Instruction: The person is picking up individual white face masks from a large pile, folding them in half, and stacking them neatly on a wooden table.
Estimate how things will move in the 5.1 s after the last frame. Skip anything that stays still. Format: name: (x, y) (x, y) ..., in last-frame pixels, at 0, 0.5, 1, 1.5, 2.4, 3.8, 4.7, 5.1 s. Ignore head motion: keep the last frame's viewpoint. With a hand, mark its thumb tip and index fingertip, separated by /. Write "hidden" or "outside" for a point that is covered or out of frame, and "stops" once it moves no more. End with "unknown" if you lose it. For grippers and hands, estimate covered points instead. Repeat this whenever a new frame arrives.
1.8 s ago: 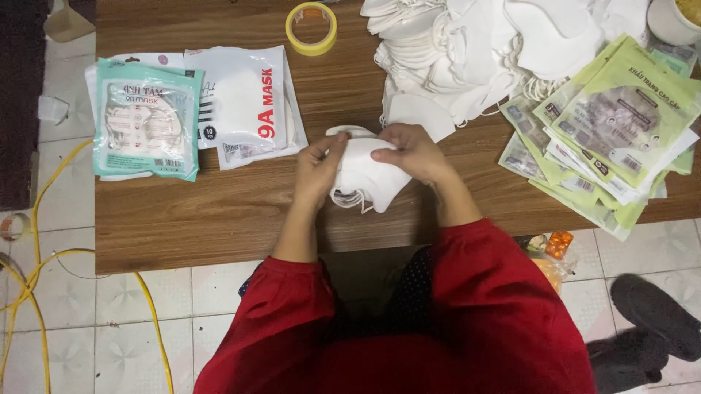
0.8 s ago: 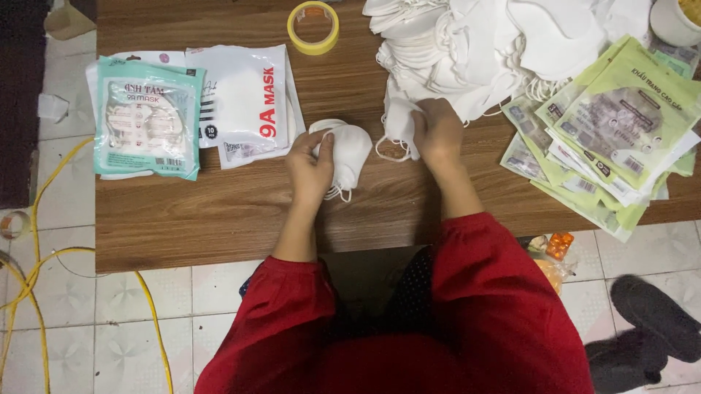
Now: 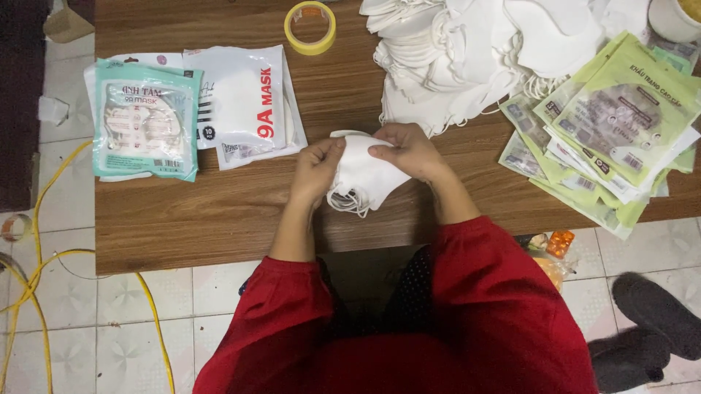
stack of folded white face masks: (353, 173) (348, 154) (350, 154) (350, 151) (345, 161) (332, 161) (358, 153) (343, 155)
white face mask: hidden hidden (477, 54) (475, 36) (396, 166) hidden hidden hidden
left hand: (345, 137)/(353, 142) (332, 135)/(335, 132) (326, 134)/(328, 133) (325, 134)/(327, 135) (333, 136)/(334, 135) (313, 140)/(299, 119) (304, 117)/(304, 120) (336, 137)/(303, 125)
right hand: (367, 149)/(371, 142) (434, 101)/(433, 97) (477, 86)/(499, 73) (484, 69)/(508, 46) (377, 143)/(381, 131) (345, 158)/(341, 145) (364, 159)/(373, 146) (360, 149)/(346, 135)

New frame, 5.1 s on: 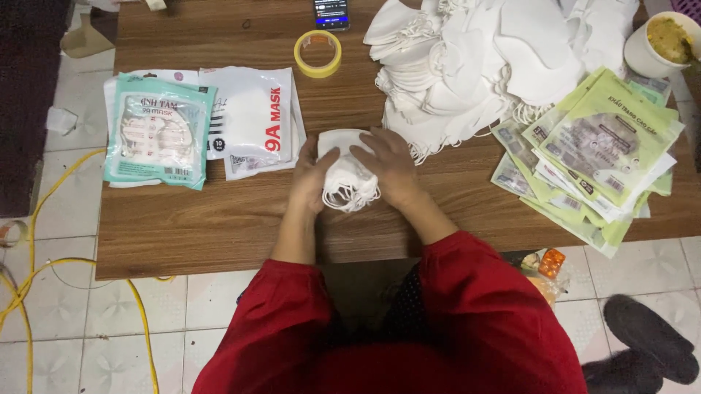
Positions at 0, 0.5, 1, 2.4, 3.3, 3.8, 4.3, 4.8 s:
stack of folded white face masks: (347, 166) (360, 184) (349, 156) (341, 172) (345, 174) stops
left hand: (342, 149)/(311, 138) (357, 180)/(342, 128) (350, 144)/(319, 129) (318, 136)/(334, 138) (324, 132)/(335, 137) (321, 133)/(333, 139) (325, 131)/(337, 137) (322, 135)/(332, 140)
right hand: (363, 162)/(351, 148) (359, 188)/(362, 165) (351, 158)/(358, 145) (360, 162)/(350, 152) (356, 162)/(355, 151) (358, 157)/(358, 133) (357, 163)/(356, 152) (363, 155)/(357, 145)

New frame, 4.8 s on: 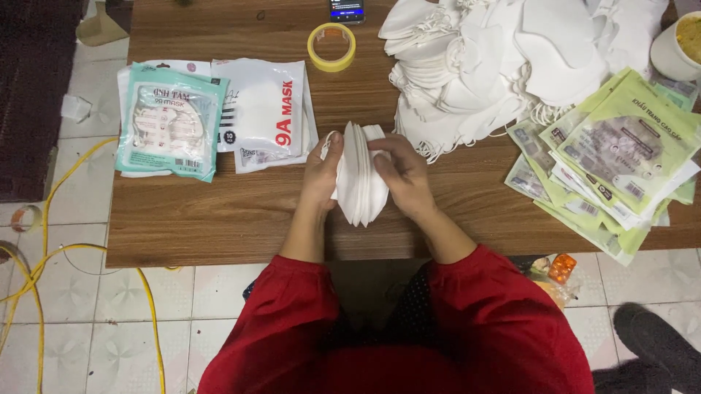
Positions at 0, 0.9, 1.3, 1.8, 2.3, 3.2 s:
left hand: (335, 132)/(344, 138) (337, 129)/(351, 135) (337, 129)/(349, 135) (338, 128)/(350, 135) (338, 130)/(350, 135) (349, 137)/(350, 142)
right hand: (377, 154)/(370, 143) (369, 161)/(371, 142) (376, 154)/(370, 143) (375, 156)/(373, 132) (367, 163)/(370, 141) (390, 143)/(390, 118)

